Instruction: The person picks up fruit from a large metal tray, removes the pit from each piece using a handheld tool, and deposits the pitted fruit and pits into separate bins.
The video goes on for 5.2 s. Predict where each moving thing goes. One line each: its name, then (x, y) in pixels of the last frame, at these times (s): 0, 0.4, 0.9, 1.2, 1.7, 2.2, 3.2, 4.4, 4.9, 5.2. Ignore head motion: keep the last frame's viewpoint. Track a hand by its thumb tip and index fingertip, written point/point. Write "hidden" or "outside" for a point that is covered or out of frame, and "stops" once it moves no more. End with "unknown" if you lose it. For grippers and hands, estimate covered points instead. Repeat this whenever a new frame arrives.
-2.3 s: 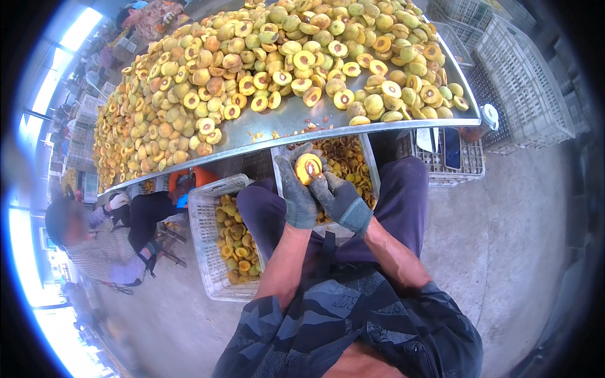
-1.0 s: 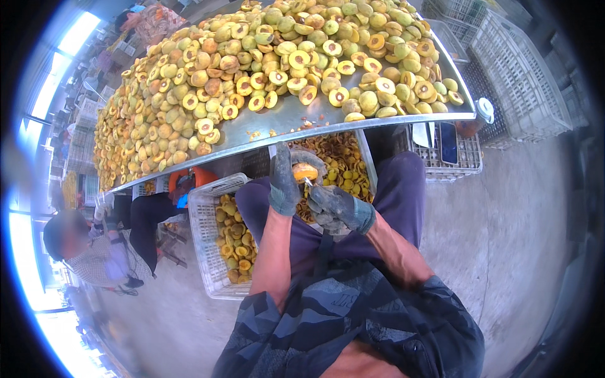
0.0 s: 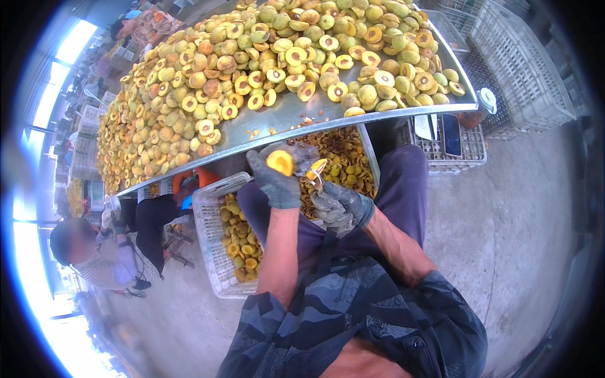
small metal pitting tool: (317, 178) (317, 174) (330, 171) (326, 175) (337, 166) (333, 172) (298, 180) hidden hidden (317, 186)
yellow peach half: (306, 91) (306, 91) (301, 103) (297, 111) (291, 125) (290, 170) (286, 178) (325, 169) (324, 168) (304, 170)
left hand: (247, 155)/(279, 150) (204, 196)/(202, 194) (302, 96)/(293, 96) (310, 91)/(295, 92) (286, 124)/(292, 116) (301, 175)/(287, 156) (278, 174)/(283, 158) (323, 165)/(323, 158) (310, 157)/(325, 153) (284, 156)/(307, 153)
right hand: (324, 181)/(333, 205) (324, 177)/(327, 197) (333, 176)/(332, 192) (330, 179)/(329, 194) (341, 172)/(335, 187) (338, 173)/(335, 185) (305, 188)/(305, 194) (324, 191)/(331, 210) (344, 176)/(347, 201) (333, 182)/(333, 205)

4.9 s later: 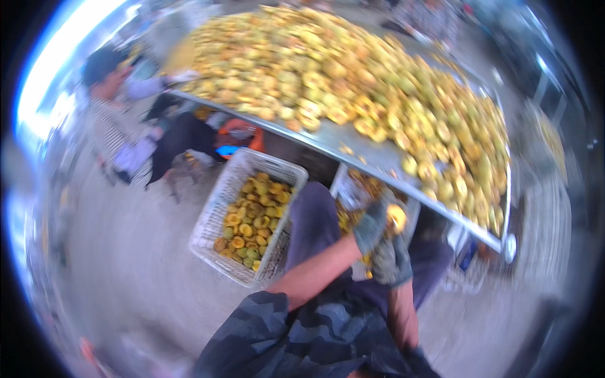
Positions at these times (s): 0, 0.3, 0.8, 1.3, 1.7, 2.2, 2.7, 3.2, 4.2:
small metal pitting tool: hidden (382, 228) (394, 225) (400, 226) (397, 223) (384, 222) (402, 208) (394, 212) (378, 218)
yellow peach half: (395, 218) (378, 209) (247, 184) hidden hidden hidden hidden hidden hidden
yellow peach half: (409, 165) (409, 165) (409, 165) (409, 165) (405, 167) (397, 168) (386, 200) (385, 223) (380, 215)
left hand: (395, 204)/(402, 209) (371, 187)/(389, 199) (246, 170)/(245, 171) (397, 163)/(393, 156) (407, 174)/(410, 159) (396, 162)/(403, 158) (397, 207)/(397, 191) (386, 217)/(396, 211) (377, 201)/(388, 202)
right hand: (400, 234)/(391, 254) (394, 233)/(384, 250) (400, 230)/(383, 244) (402, 228)/(392, 239) (399, 228)/(384, 239) (384, 228)/(374, 237) (394, 221)/(391, 223) (394, 226)/(397, 224) (379, 227)/(371, 225)

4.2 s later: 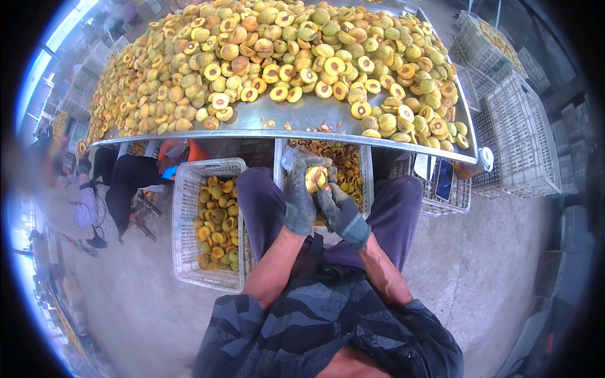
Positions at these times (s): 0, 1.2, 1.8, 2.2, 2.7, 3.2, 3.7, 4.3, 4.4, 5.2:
small metal pitting tool: (320, 181) (321, 186) (305, 179) (307, 180) (310, 181) (327, 170) (325, 190) (323, 183) (323, 182) (319, 170)
yellow peach half: (316, 179) (318, 176) (290, 166) (302, 173) (299, 173) hidden hidden hidden hidden hidden
yellow peach half: (371, 134) (371, 134) (371, 134) (371, 134) (371, 134) (371, 134) (371, 134) (367, 122) (360, 122) (316, 161)
left hand: (308, 166)/(321, 162) (301, 148)/(325, 164) (272, 148)/(292, 146) (280, 148)/(307, 156) (281, 150)/(304, 160) (191, 185)/(187, 187) (339, 143)/(332, 138) (375, 126)/(356, 114) (363, 113)/(353, 112) (307, 155)/(317, 145)
right hand: (322, 191)/(316, 190) (333, 186)/(326, 208) (307, 185)/(306, 190) (309, 188)/(312, 187) (311, 188)/(320, 187) (328, 178)/(326, 184) (324, 189)/(323, 196) (321, 192)/(317, 189) (324, 190)/(321, 192) (325, 179)/(323, 185)

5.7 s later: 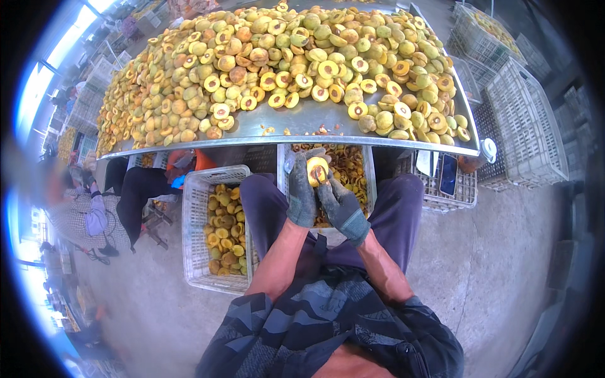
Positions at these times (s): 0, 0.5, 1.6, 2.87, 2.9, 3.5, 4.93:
small metal pitting tool: (319, 177) (321, 180) (326, 182) (337, 182) (336, 181) (320, 176) hidden
brownish yellow peach half: (367, 123) (367, 123) (367, 123) (353, 114) (340, 113) (315, 170) (336, 184)
left hand: (306, 156)/(321, 151) (310, 156)/(326, 162) (290, 147)/(312, 155) (354, 124)/(350, 109) (346, 122)/(343, 108) (317, 176)/(313, 154) (325, 159)/(341, 173)
right hand: (324, 185)/(319, 188) (321, 190)/(315, 200) (337, 186)/(333, 208) (332, 188)/(329, 200) (334, 187)/(330, 198) (320, 186)/(315, 190) (334, 195)/(337, 216)

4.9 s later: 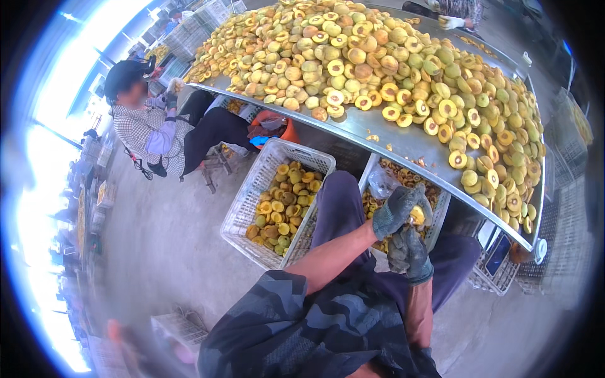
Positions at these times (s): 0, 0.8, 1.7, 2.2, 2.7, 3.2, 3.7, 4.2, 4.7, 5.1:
yellow peach half: (458, 160) (458, 160) (422, 168) (393, 175) (407, 204) (403, 203) (415, 203) (418, 204) (411, 207) (409, 209)
left hand: (420, 189)/(425, 209) (270, 156)/(266, 153) (459, 160)/(451, 155) (390, 171)/(398, 163) (396, 182)/(411, 188) (408, 202)/(409, 191) (411, 187)/(418, 193) (419, 196)/(422, 195) (403, 182)/(416, 198) (399, 176)/(414, 204)
right hand: (411, 225)/(402, 245) (417, 216)/(405, 237) (409, 220)/(399, 216) (406, 218)/(399, 229) (399, 219)/(393, 224) (397, 218)/(388, 224) (403, 217)/(391, 221) (406, 216)/(395, 219) (406, 220)/(389, 237) (405, 221)/(392, 239)

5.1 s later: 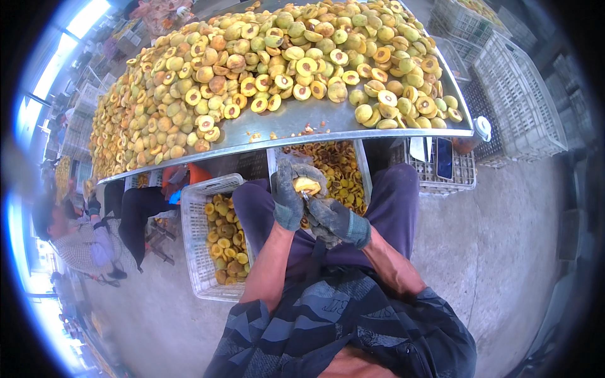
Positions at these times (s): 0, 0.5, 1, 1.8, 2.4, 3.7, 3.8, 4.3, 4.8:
small metal pitting tool: (305, 195) (309, 202) (312, 183) (317, 180) (328, 173) (310, 185) stops
yellow peach half: (306, 185) (314, 193) (241, 178) hidden hidden hidden hidden hidden hidden
greenish yellow peach half: (363, 113) (363, 113) (363, 113) (363, 112) (316, 131) (311, 179) (311, 180) (315, 186) (310, 181)
left hand: (281, 162)/(314, 176) (302, 168)/(323, 189) (238, 169)/(245, 166) (356, 115)/(351, 101) (307, 129)/(319, 123) (302, 166)/(314, 165) (301, 167)/(314, 167) (305, 157)/(326, 182) (295, 157)/(319, 170)
right hand: (312, 197)/(313, 220) (317, 200)/(324, 223) (322, 184)/(312, 204) (317, 182)/(309, 198) (328, 181)/(322, 192) (312, 193)/(304, 204) (312, 195)/(305, 209) (318, 196)/(318, 219) (323, 193)/(327, 215)

